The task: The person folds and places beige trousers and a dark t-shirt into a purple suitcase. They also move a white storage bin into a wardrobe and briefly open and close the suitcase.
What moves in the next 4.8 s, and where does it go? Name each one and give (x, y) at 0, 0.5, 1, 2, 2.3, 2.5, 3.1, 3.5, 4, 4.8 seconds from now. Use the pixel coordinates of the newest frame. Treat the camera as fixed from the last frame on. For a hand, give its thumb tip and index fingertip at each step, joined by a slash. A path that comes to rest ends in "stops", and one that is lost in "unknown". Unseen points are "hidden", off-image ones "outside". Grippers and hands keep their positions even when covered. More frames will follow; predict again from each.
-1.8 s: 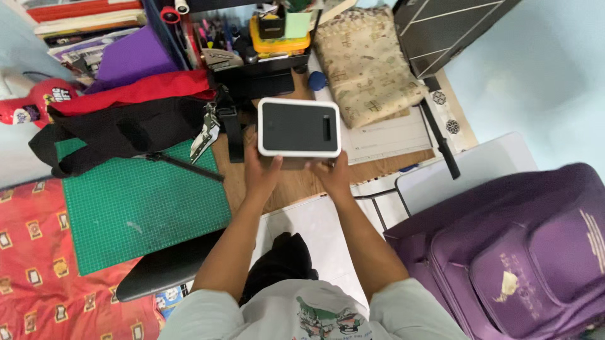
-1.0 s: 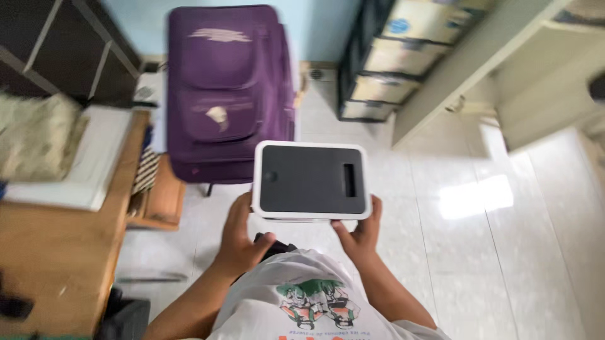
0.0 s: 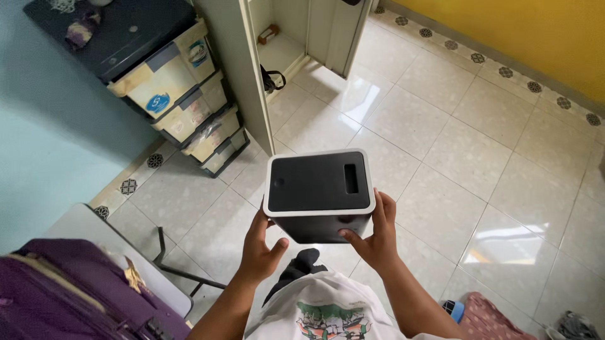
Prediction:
black storage bin with white rim: (318, 194) (340, 90) outside outside outside outside outside outside outside outside
left hand: (288, 238)/(278, 200) (315, 119)/(296, 89) (348, 7)/outside outside outside outside outside outside outside (341, 26)/(332, 26)
right hand: (337, 232)/(374, 189) (367, 129)/(385, 97) (378, 23)/outside outside outside outside outside outside outside (340, 22)/(328, 10)

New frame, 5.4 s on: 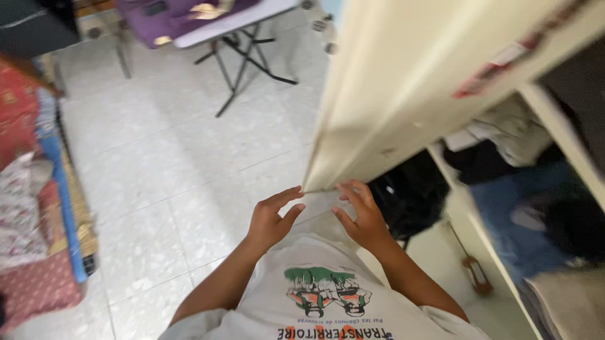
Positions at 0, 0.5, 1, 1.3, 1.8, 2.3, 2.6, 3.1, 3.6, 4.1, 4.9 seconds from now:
left hand: (300, 208)/(299, 196) (161, 222)/(167, 214) (116, 176)/(124, 170) (70, 137)/(77, 133) (34, 75)/(43, 78) (13, 15)/(18, 21) outside outside outside outside outside
right hand: (334, 212)/(339, 187) (179, 209)/(169, 182) (126, 149)/(113, 123) (85, 96)/(76, 73) (62, 62)/(63, 47) (33, 19)/(39, 6) outside outside outside outside outside

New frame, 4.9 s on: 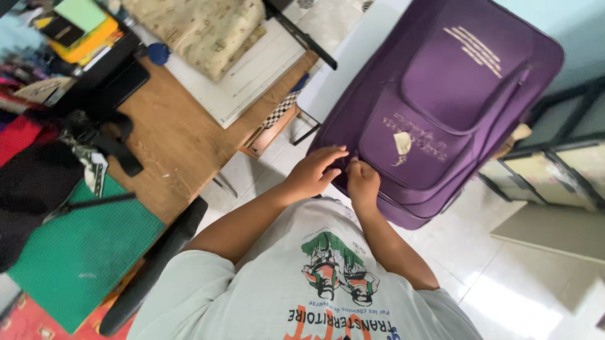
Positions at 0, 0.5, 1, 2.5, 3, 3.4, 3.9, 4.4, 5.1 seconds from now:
purple suitcase: (440, 104) (440, 104) (440, 104) (440, 104) (440, 104) (440, 104) (427, 123) (438, 126) (461, 140)
left hand: (338, 171)/(345, 152) (359, 184)/(372, 149) (381, 205)/(404, 184) (437, 212)/(460, 196) (451, 218)/(458, 208) (466, 219)/(467, 211) (353, 148)/(354, 135) (347, 158)/(339, 135) (380, 194)/(365, 153)
right hand: (355, 160)/(349, 173) (383, 186)/(379, 201) (426, 198)/(425, 207) (467, 185)/(475, 181) (462, 188)/(473, 181) (455, 187)/(465, 181) (463, 199)/(477, 195) (468, 202)/(470, 196) (497, 209)/(522, 200)

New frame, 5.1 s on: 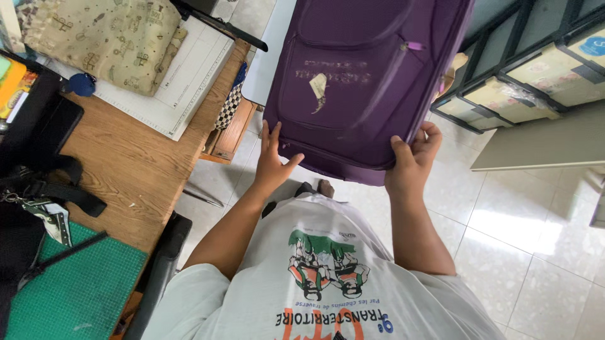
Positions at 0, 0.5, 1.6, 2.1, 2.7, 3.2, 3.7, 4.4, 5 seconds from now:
purple suitcase: (364, 80) (370, 79) (306, 59) (295, 55) (286, 40) stops
left hand: (304, 159)/(277, 123) (305, 134)/(283, 122) (223, 89)/(189, 81) (193, 86)/(171, 79) (266, 111)/(221, 95) (346, 178)/(350, 165) (442, 232)/(446, 209) (571, 219)/(566, 211) outside
right hand: (397, 139)/(420, 121) (316, 124)/(369, 69) (348, 142)/(352, 124) (359, 148)/(363, 134) (362, 171)/(367, 160) (381, 202)/(391, 193) (481, 253)/(498, 248) (588, 268)/(602, 264) outside

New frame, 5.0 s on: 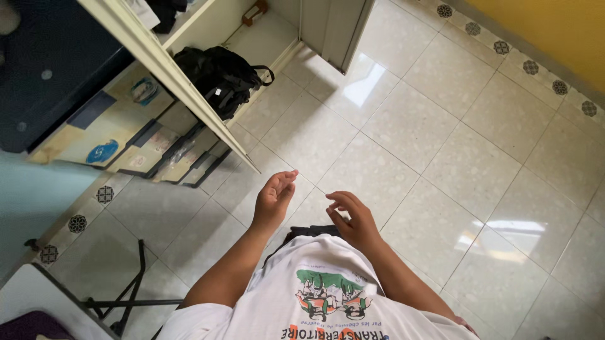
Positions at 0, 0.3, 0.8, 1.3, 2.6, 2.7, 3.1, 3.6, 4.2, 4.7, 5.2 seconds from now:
dark t-shirt with pink sun print: hidden hidden hidden outside (372, 3) (383, 43) (400, 149) (418, 238) outside outside outside
left hand: (293, 185)/(295, 176) (321, 129)/(321, 124) (341, 55)/(339, 54) (295, 22)/(295, 23) (409, 31)/(341, 48) (385, 49)/(343, 80) (383, 173)/(364, 170) (418, 272)/(407, 279) outside outside outside
right hand: (329, 210)/(327, 197) (363, 138)/(362, 126) (360, 41)/(355, 29) outside (414, 8)/outside (412, 27)/(407, 17) (390, 116)/(386, 116) (392, 217)/(385, 221) (353, 339)/outside outside outside

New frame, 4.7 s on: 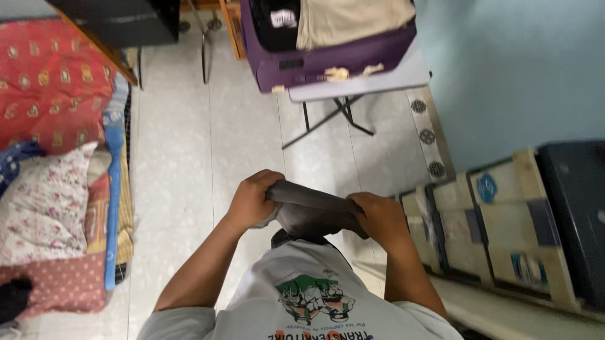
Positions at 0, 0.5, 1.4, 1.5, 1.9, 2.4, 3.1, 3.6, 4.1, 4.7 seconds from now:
dark t-shirt with pink sun print: (315, 210) (345, 44) (323, 36) (325, 38) (319, 33) (323, 38) (327, 41) (326, 35) (324, 41) (329, 28)
left hand: (272, 195)/(283, 179) (306, 18)/(329, 2) (263, 29)/(282, 28) (267, 29)/(284, 30) (262, 23)/(276, 25) (313, 14)/(319, 2) outside (304, 48)/(315, 26) (305, 52)/(316, 30) (289, 85)/(309, 80)
right hand: (353, 205)/(350, 196) (377, 63)/(387, 56) (267, 81)/(272, 71) (268, 81)/(273, 72) (266, 78)/(271, 71) (356, 64)/(374, 64) (373, 65)/(391, 63) (326, 18)/(344, 2) (326, 21)/(347, 8) (336, 46)/(365, 45)

